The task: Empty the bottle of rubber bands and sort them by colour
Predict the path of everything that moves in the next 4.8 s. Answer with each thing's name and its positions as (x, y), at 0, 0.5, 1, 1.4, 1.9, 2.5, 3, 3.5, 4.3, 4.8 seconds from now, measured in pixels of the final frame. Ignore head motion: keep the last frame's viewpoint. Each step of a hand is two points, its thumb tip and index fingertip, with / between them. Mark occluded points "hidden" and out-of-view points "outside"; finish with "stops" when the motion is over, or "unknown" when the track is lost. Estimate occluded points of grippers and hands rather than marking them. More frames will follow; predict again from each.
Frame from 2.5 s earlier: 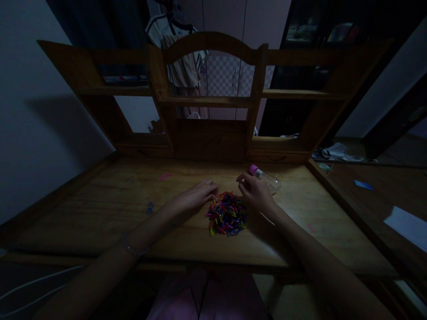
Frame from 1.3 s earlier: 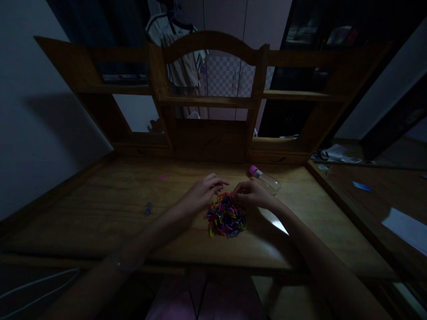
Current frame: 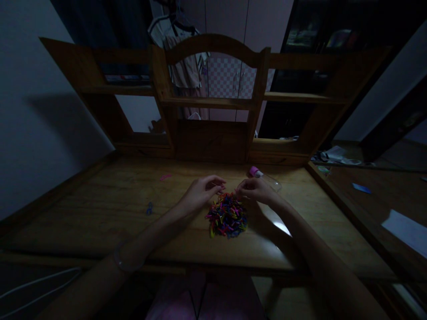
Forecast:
pink rubber band: (235, 194) (232, 185) (235, 186) (206, 175) (164, 172) (167, 174) (167, 174) (167, 174) (167, 174) hidden
pink rubber band: hidden hidden hidden hidden hidden hidden hidden (236, 209) (224, 194) (165, 171)
left hand: (225, 187)/(227, 184) (234, 185)/(234, 181) (237, 189)/(235, 185) (206, 176)/(207, 175) (169, 173)/(167, 170) (210, 190)/(211, 191) (227, 208)/(234, 210) (239, 212)/(239, 212) (226, 192)/(225, 192) (168, 171)/(168, 169)
right hand: (236, 191)/(238, 193) (236, 185)/(235, 186) (236, 186)/(239, 190) (239, 184)/(236, 188) (241, 182)/(236, 186) (243, 179)/(238, 183) (245, 178)/(240, 182) (247, 178)/(242, 182) (240, 183)/(235, 186) (243, 181)/(238, 185)

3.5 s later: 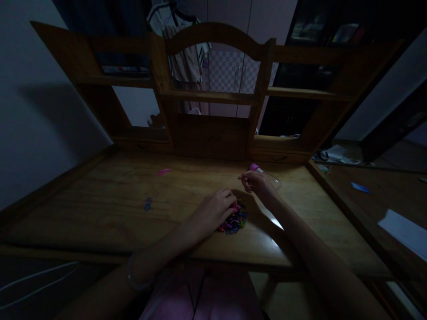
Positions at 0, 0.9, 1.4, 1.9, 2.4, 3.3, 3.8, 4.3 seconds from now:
pink rubber band: (236, 206) (223, 191) (163, 167) (162, 168) (161, 171) hidden hidden hidden
left hand: (238, 209)/(238, 209) (226, 189)/(224, 189) (167, 167)/(167, 165) (173, 167)/(177, 164) (224, 198)/(228, 199) (224, 195)/(223, 194) (224, 188)/(223, 187) (226, 186)/(228, 184)
right hand: (247, 176)/(242, 179) (240, 180)/(235, 183) (243, 178)/(238, 182) (244, 177)/(238, 182) (235, 186)/(233, 186) (236, 190)/(231, 187) (235, 184)/(233, 188) (238, 183)/(234, 183)

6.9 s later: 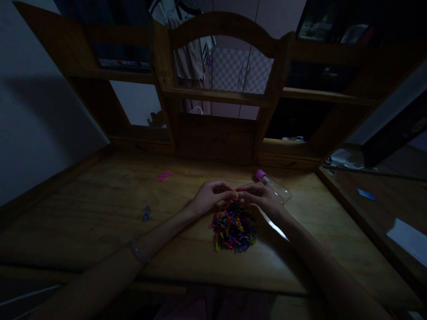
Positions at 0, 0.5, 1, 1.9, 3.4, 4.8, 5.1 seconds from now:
red rubber band: (238, 195) (239, 196) (249, 183) (251, 206) (254, 203) stops
left hand: (236, 195)/(234, 194) (237, 197)/(238, 194) (230, 209)/(228, 207) (232, 197)/(232, 195) (233, 203)/(237, 199) (235, 201)/(233, 197) (235, 198)/(234, 195)
right hand: (241, 194)/(237, 192) (239, 203)/(237, 203) (249, 188)/(247, 191) (255, 213)/(255, 212) (253, 209)/(252, 209) (251, 206)/(252, 206) (251, 206)/(252, 205)

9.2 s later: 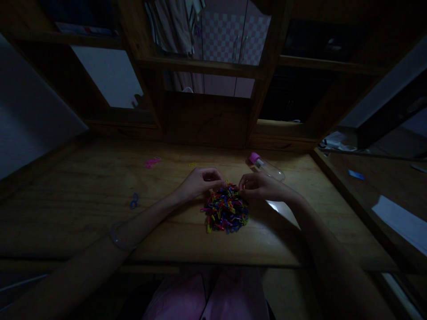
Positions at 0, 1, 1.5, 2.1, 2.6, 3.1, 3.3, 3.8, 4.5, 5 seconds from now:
yellow rubber band: (225, 186) (228, 187) (229, 188) (193, 164) stops
red rubber band: hidden (237, 179) (240, 182) (243, 182) (245, 181) (241, 181) (240, 179) (234, 177) (231, 177) (228, 174)
left hand: (227, 184)/(222, 184) (227, 187)/(234, 184) (229, 189)/(226, 188) (194, 165)/(196, 165) (188, 164)/(194, 157) (190, 157)/(198, 152) (200, 158)/(207, 153) (228, 185)/(236, 174) (231, 185)/(232, 176) (227, 180)/(233, 173)
right hand: (241, 194)/(241, 192) (231, 184)/(232, 186) (234, 189)/(236, 188) (239, 175)/(241, 184) (240, 174)/(240, 182) (242, 174)/(239, 179) (243, 177)/(237, 177) (237, 176)/(234, 176) (233, 174)/(236, 176) (233, 173)/(234, 174)

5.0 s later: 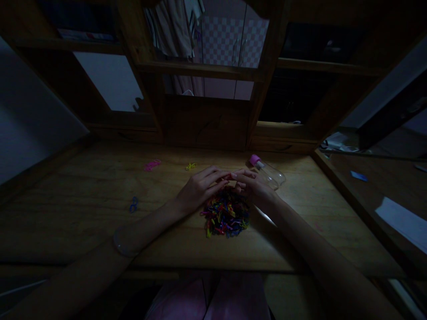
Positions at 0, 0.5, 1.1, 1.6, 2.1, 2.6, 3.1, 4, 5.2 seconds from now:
red rubber band: (228, 177) (229, 176) (227, 178) (227, 178) (230, 177) (229, 176) (230, 178) hidden (185, 192)
left hand: (226, 184)/(233, 176) (225, 183)/(231, 176) (224, 183)/(231, 173) (226, 185)/(234, 176) (225, 186)/(233, 178) (223, 183)/(230, 176) (225, 185)/(233, 178) (225, 188)/(236, 180) (184, 191)/(185, 190)
right hand: (233, 176)/(234, 176) (234, 176)/(232, 176) (233, 177)/(232, 177) (233, 177)/(233, 176) (233, 177)/(235, 176) (234, 176)/(235, 177) (234, 176)/(234, 177) (231, 181)/(227, 180) (244, 171)/(243, 175)

